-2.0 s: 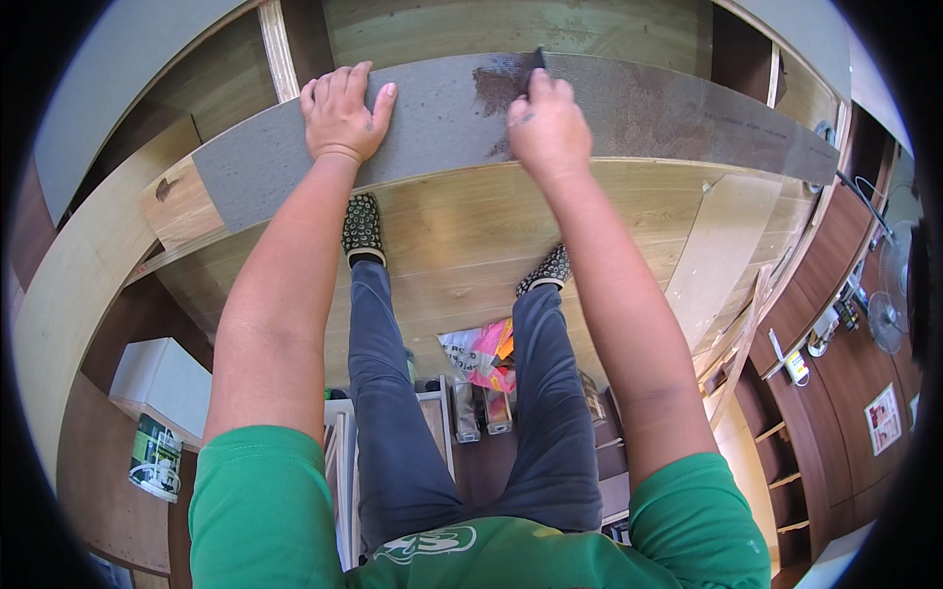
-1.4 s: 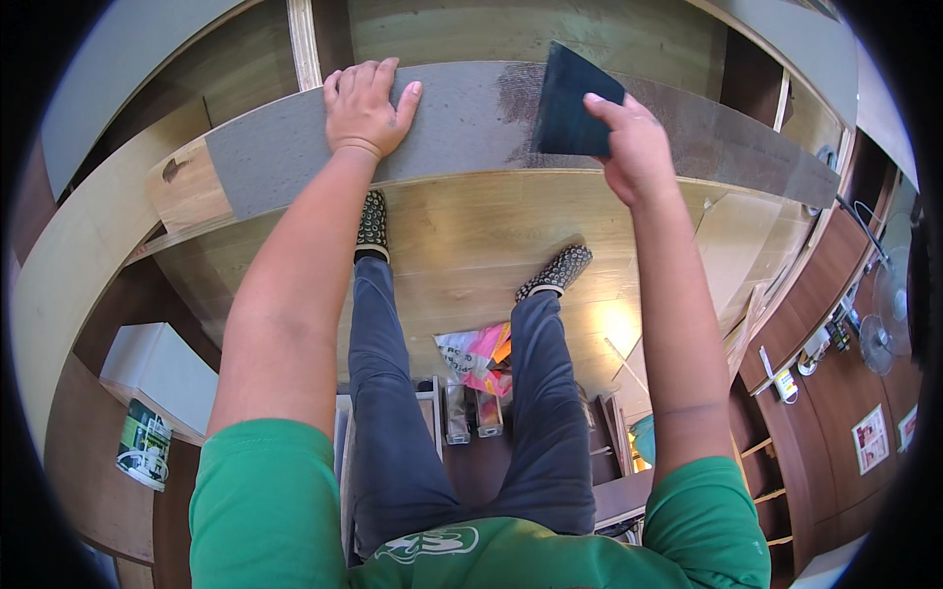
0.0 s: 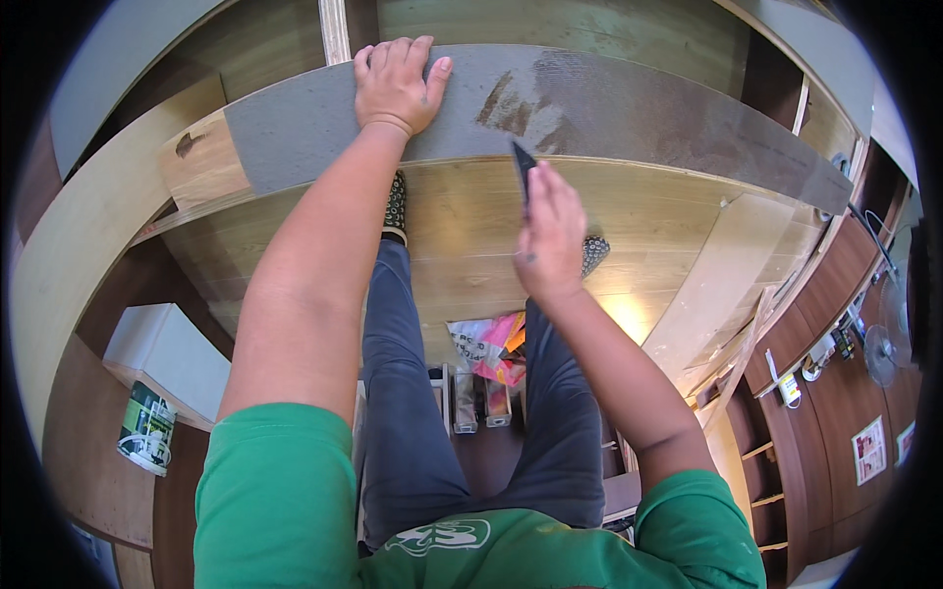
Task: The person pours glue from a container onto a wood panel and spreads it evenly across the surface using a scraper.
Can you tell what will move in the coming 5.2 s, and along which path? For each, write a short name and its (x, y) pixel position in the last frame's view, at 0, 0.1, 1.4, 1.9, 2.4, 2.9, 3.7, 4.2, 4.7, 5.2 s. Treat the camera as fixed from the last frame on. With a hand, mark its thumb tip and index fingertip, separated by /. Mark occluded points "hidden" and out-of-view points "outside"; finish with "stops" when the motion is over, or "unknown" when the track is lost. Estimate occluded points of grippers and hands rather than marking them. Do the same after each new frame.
dark blue scraper: (525, 169) (544, 166) (550, 305) (583, 325) (619, 341) (618, 337) (584, 332) stops
black and yellow glue can: hidden hidden hidden hidden outside (816, 40) (347, 241) (398, 191) (442, 176) (435, 182)
left hand: (446, 60)/(430, 38) (447, 60)/(431, 38) (264, 176)/(242, 179) (405, 133)/(388, 164) unknown
right hand: (522, 215)/(529, 170) (553, 206)/(564, 163) (554, 330)/(548, 311) (596, 346)/(582, 348) (624, 367)/(600, 362) (625, 364)/(597, 361) (591, 359)/(573, 358) stops

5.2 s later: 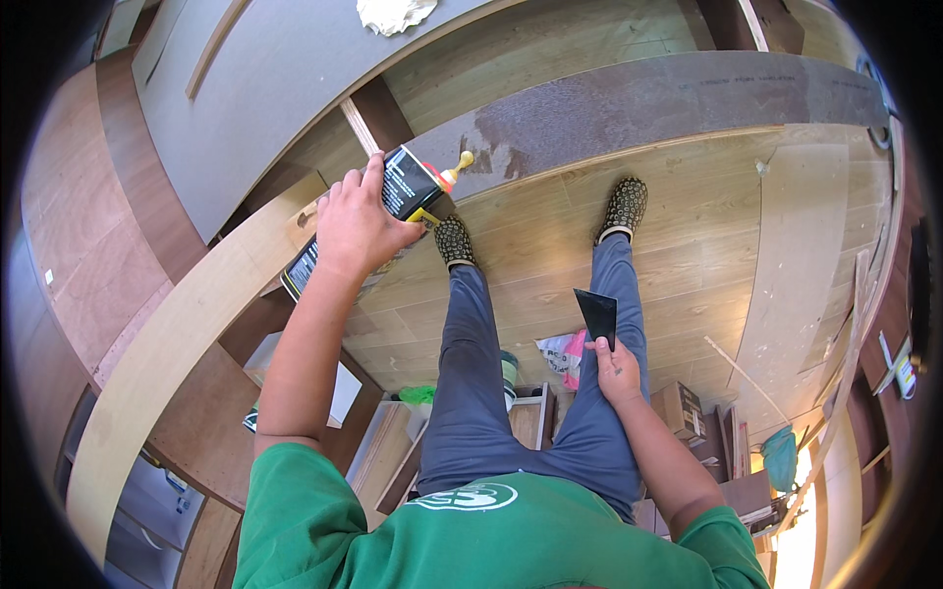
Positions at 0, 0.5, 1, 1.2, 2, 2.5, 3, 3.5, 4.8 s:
dark blue scraper: (597, 314) (598, 313) (584, 205) (543, 176) (509, 210) (563, 188) (538, 196) (542, 229) (512, 160)
black and yellow glue can: (365, 218) (370, 227) (394, 231) (393, 238) (390, 243) (366, 245) (356, 58) hidden outside
left hand: (413, 227)/(375, 152) (408, 240)/(366, 166) (399, 271)/(353, 208) (397, 281)/(348, 220) (388, 283)/(341, 228) (359, 287)/(309, 238) (349, 79)/(305, 52) outside (422, 221)/(438, 215)
right hand: (601, 338)/(596, 339) (603, 336)/(598, 340) (604, 214)/(595, 201) (559, 168)/(554, 164) (508, 169)/(505, 172) (584, 164)/(567, 157) (551, 193)/(545, 178) (555, 227)/(551, 214) (520, 172)/(513, 155)

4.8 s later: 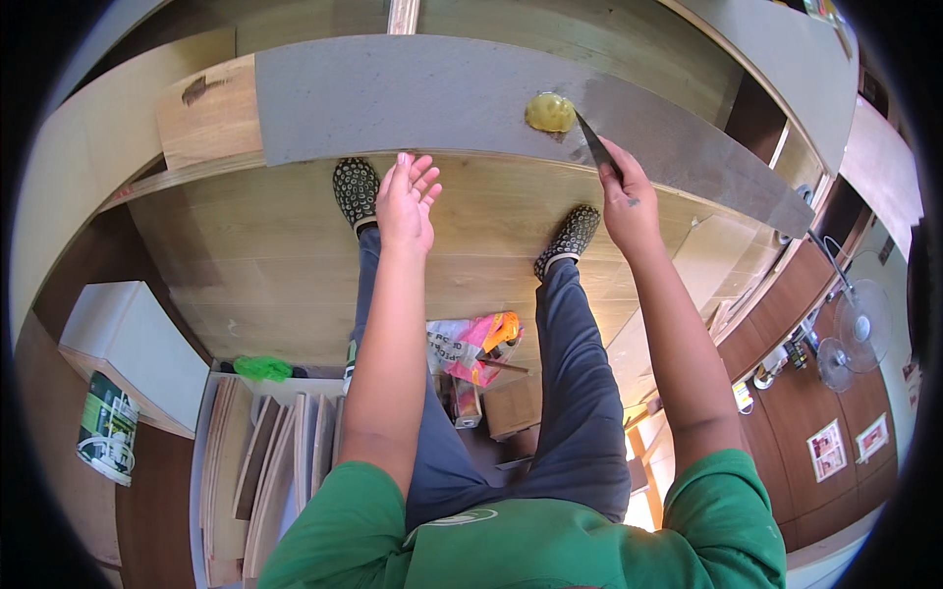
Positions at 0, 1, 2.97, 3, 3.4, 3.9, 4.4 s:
dark blue scraper: (597, 146) (605, 136) (520, 196) (527, 177) (507, 108) (496, 122) (510, 173)
long gray laminate strip: (604, 121) (604, 121) (590, 121) (591, 120) (578, 119) stops
left hand: (401, 156)/(412, 153) (391, 144)/(398, 146) (366, 144)/(376, 147) (363, 144)/(374, 147) (336, 149)/(337, 154) (315, 150)/(283, 158) (308, 148)/(291, 156)
right hand: (603, 165)/(599, 141) (622, 164)/(612, 128) (548, 222)/(527, 182) (549, 217)/(527, 176) (530, 140)/(518, 99) (515, 160)/(500, 118) (514, 192)/(516, 166)

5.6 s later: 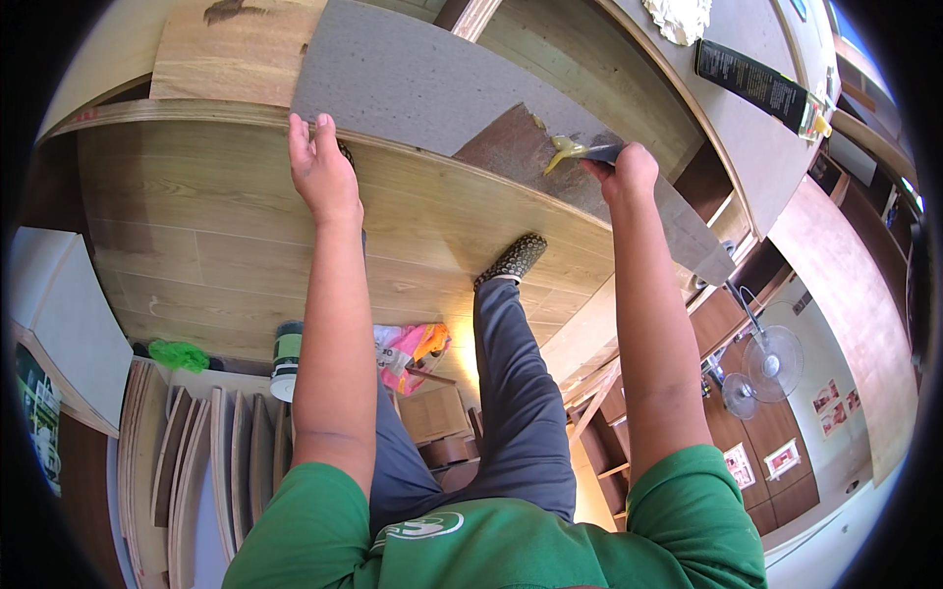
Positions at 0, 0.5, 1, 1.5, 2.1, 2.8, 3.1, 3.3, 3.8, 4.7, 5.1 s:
dark blue scraper: (598, 153) (601, 113) (578, 178) (565, 118) (526, 119) (540, 126) (514, 125) (435, 138) (451, 103) (369, 153) (382, 81)
right hand: (625, 145)/(614, 141) (625, 105)/(615, 101) (595, 170)/(588, 168) (579, 105)/(576, 104) (527, 166)/(532, 117) (550, 161)/(552, 141) (496, 158)/(510, 135) (435, 180)/(449, 144) (457, 135)/(466, 102) (384, 192)/(387, 151) (386, 126)/(403, 80)

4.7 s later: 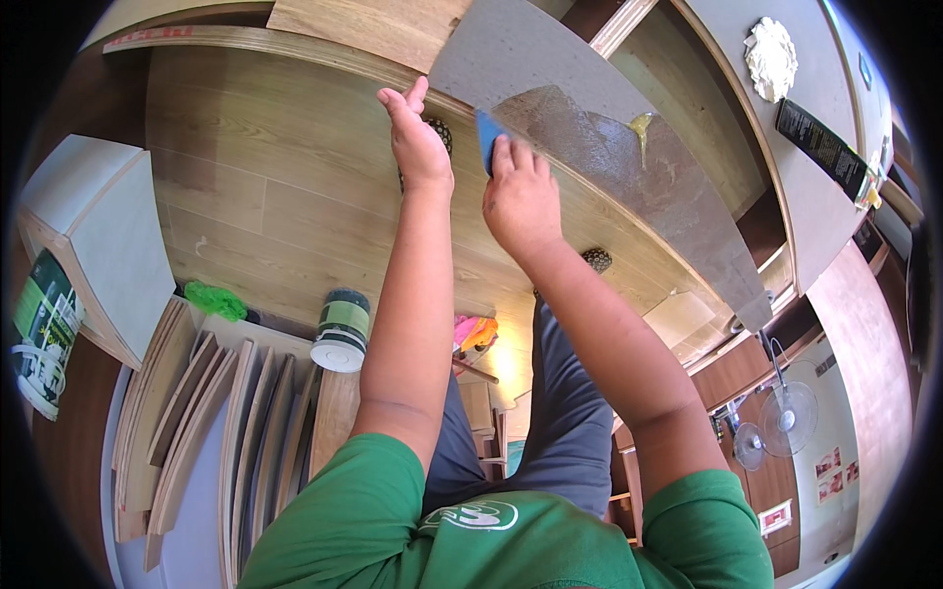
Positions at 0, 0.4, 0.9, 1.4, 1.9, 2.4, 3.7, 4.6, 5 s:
dark blue scraper: (488, 138) (521, 75) (538, 81) (452, 125) (551, 130) (446, 123) (473, 109) (464, 170) (565, 119)
left hand: (377, 93)/(422, 77) (373, 96)/(429, 78) (366, 101)/(430, 77) (323, 122)/(366, 89) (364, 89)/(445, 72) (366, 94)/(468, 92) (417, 83)/(480, 84) (420, 89)/(500, 105) (426, 84)/(506, 88)
right hand: (496, 179)/(506, 141) (518, 118)/(541, 79) (540, 119)/(552, 90) (464, 161)/(469, 126) (568, 134)/(556, 129) (454, 183)/(471, 117) (485, 130)/(474, 125) (483, 245)/(469, 165) (577, 180)/(575, 123)

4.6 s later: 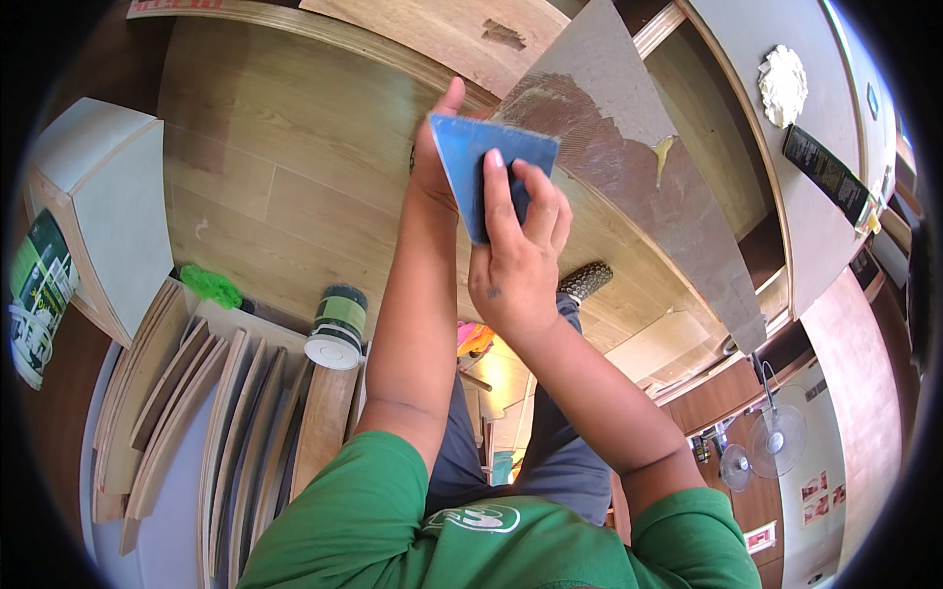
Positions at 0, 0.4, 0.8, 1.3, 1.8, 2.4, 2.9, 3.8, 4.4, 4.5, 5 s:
dark blue scraper: (489, 166) (592, 124) (519, 168) (581, 162) (567, 140) (490, 81) (409, 96) (536, 132) (668, 223) (675, 213) (746, 204)
left hand: (448, 83)/(527, 106) (454, 79)/(532, 91) (456, 77)/(537, 96) (447, 78)/(532, 93) (374, 110)/(417, 94) (354, 135)/(375, 116) (376, 158)/(391, 142) (482, 191)/(501, 177) (493, 188)/(503, 181) (495, 188)/(506, 181) (511, 188)/(518, 184)
right hand: (501, 243)/(496, 160) (598, 186)/(601, 129) (545, 239)/(528, 167) (587, 223)/(592, 167) (569, 150)/(565, 146) (463, 114)/(480, 113) (408, 141)/(415, 116) (525, 176)/(545, 140) (682, 221)/(674, 217) (684, 216)/(677, 211) (751, 225)/(756, 195)

